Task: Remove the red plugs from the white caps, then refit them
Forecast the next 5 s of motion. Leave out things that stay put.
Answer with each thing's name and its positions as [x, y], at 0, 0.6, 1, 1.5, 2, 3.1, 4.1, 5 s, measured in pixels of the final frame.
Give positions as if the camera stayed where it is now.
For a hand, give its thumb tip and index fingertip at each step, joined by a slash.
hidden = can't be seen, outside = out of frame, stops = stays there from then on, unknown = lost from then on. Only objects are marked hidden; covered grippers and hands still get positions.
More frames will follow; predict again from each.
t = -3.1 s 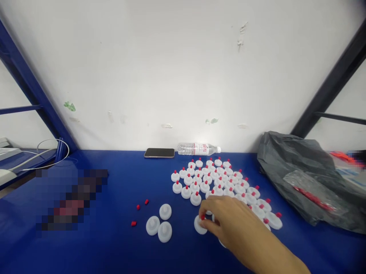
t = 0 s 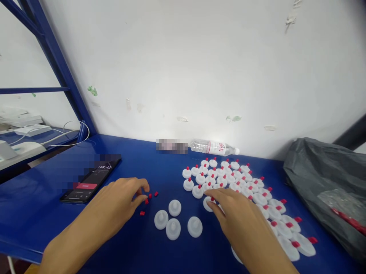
white plastic cap: [209, 204] [177, 198] [189, 205] [196, 211] [287, 173] [197, 209] hidden hidden
white plastic cap: [197, 192] [197, 192] [197, 192] [197, 192] [197, 192] [197, 192] [194, 202] [197, 205]
small red plug: [212, 199] [178, 189] [175, 201] hidden hidden [159, 197] hidden hidden
small red plug: [199, 186] [199, 186] [199, 186] [199, 186] [199, 186] [199, 186] [191, 203] [181, 202]
left hand: [145, 193]/[148, 196] [188, 204]/[190, 196] [196, 207]/[182, 205] [185, 201]/[183, 230] [153, 162]/[139, 191] [157, 199]/[168, 200] [192, 207]/[187, 209] [190, 207]/[182, 221]
right hand: [215, 195]/[206, 196] [201, 209]/[186, 193] [194, 206]/[184, 189] [193, 203]/[188, 195] [264, 178]/[264, 162] [203, 201]/[194, 201] [202, 206]/[185, 188] [195, 206]/[187, 187]

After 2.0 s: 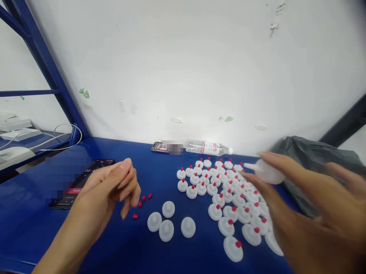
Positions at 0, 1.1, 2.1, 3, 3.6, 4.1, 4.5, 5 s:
white plastic cap: [269, 171] [190, 209] hidden hidden [190, 211] stops
white plastic cap: [192, 192] [192, 192] [185, 203] [188, 205] [213, 181] [201, 198] [193, 197] [187, 195]
small red plug: hidden [153, 199] hidden hidden [152, 213] stops
small red plug: [193, 186] [193, 186] [182, 204] [172, 204] [136, 186] [152, 200] [155, 204] hidden
left hand: [144, 165]/[129, 194] [150, 202]/[162, 202] [183, 208]/[179, 210] [181, 208]/[173, 223] [150, 178]/[143, 194] [150, 202]/[161, 200] [149, 204]/[156, 208] [155, 194]/[158, 202]
right hand: [249, 176]/[248, 161] [196, 201]/[187, 202] [192, 206]/[174, 189] [185, 207]/[178, 189] [215, 183]/[210, 174] [202, 193]/[197, 195] [206, 199]/[192, 195] [205, 193]/[199, 189]

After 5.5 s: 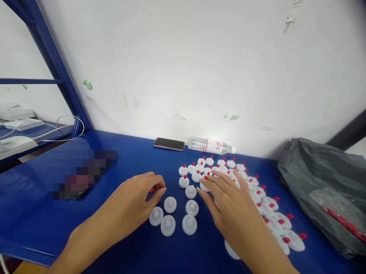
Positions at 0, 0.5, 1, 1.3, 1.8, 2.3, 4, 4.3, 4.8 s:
white plastic cap: [205, 185] [192, 200] [190, 207] [235, 177] [192, 195] [181, 198] hidden hidden hidden
white plastic cap: [184, 182] [184, 182] [184, 182] [184, 182] [184, 182] [184, 182] [173, 181] [179, 177] [188, 172]
small red plug: [206, 177] [181, 196] hidden hidden hidden hidden hidden hidden hidden
small red plug: [185, 177] [185, 177] [185, 177] [185, 177] [185, 177] [185, 177] [168, 184] hidden hidden
left hand: [163, 188]/[162, 197] [184, 197]/[179, 212] [187, 195]/[180, 226] [150, 164]/[127, 203] [155, 189]/[162, 196] [158, 192]/[162, 195] unknown
right hand: [203, 189]/[199, 183] [195, 203]/[193, 211] [188, 206]/[181, 193] [227, 182]/[222, 170] [194, 194]/[189, 194] [193, 198]/[180, 201] [174, 182]/[171, 192] unknown

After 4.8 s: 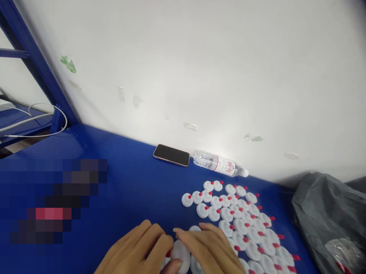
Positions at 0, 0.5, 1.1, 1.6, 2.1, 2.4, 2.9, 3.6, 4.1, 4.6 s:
white plastic cap: [206, 239] [222, 236] [182, 236] stops
white plastic cap: [202, 210] [202, 210] [202, 210] [202, 210] [196, 227] [196, 226] [188, 262] [198, 273] [279, 234] [222, 236]
small red plug: hidden hidden hidden [147, 236] [149, 234] hidden hidden hidden [158, 257] [158, 257]
small red plug: [206, 208] [206, 208] hidden hidden hidden [202, 228] outside outside [166, 243] [156, 223]

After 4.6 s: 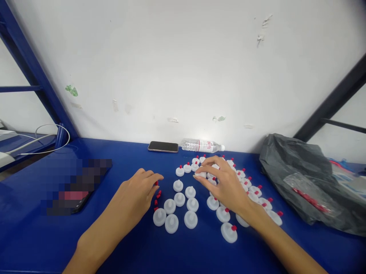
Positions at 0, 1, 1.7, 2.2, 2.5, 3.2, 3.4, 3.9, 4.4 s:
white plastic cap: [201, 174] [190, 182] stops
white plastic cap: [201, 176] [201, 176] [187, 181] [171, 182] [177, 183] [216, 154] [211, 161] [199, 186] [198, 188]
small red plug: [157, 183] [159, 189] hidden hidden hidden [159, 191] stops
small red plug: [203, 172] [203, 172] [191, 180] [162, 177] [167, 179] hidden hidden hidden hidden
left hand: [154, 184]/[162, 180] [145, 192]/[160, 196] [172, 195]/[177, 181] [177, 185]/[177, 178] [178, 184]/[176, 185] [122, 161]/[108, 191] [144, 174]/[145, 184] [143, 187]/[151, 191] [142, 190]/[151, 193]
right hand: [198, 176]/[196, 174] [203, 175]/[199, 172] [192, 182]/[186, 180] [177, 196]/[171, 172] [180, 191]/[172, 177] [209, 158]/[211, 150] [208, 161]/[207, 160] [195, 183]/[198, 186] [189, 168]/[184, 162]

